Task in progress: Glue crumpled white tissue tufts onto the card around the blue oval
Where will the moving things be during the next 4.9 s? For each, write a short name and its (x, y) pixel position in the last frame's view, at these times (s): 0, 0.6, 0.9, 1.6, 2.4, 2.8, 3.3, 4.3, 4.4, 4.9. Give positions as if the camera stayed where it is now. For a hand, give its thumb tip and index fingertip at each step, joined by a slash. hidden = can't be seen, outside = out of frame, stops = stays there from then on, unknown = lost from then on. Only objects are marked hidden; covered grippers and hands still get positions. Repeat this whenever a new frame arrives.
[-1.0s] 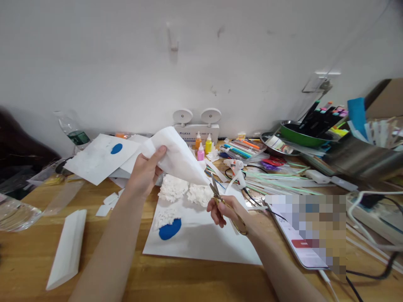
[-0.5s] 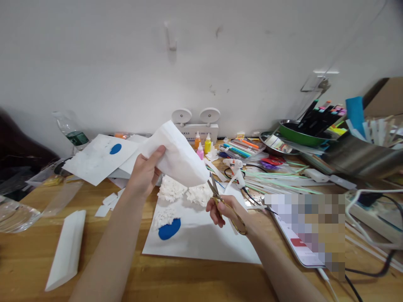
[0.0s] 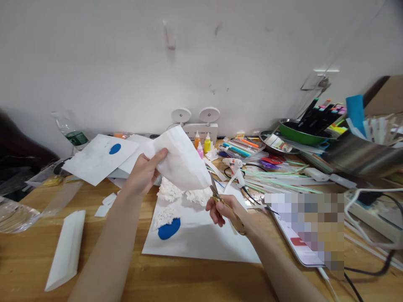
white tissue sheet: (179, 159) (181, 160) (180, 160) (179, 158) (180, 157) (179, 157) (186, 164) stops
left hand: (167, 148)/(169, 148) (168, 150)/(169, 148) (168, 150)/(169, 147) (167, 149)/(168, 146) (167, 149)/(169, 147) (166, 148)/(168, 147) (174, 152)/(177, 151) (180, 155)/(184, 153) stops
right hand: (215, 203)/(208, 212) (209, 205)/(209, 212) (208, 206)/(209, 212) (208, 203)/(212, 213) (206, 202)/(214, 215) (206, 202)/(212, 212) (213, 203)/(211, 213) (213, 198)/(213, 211) stops

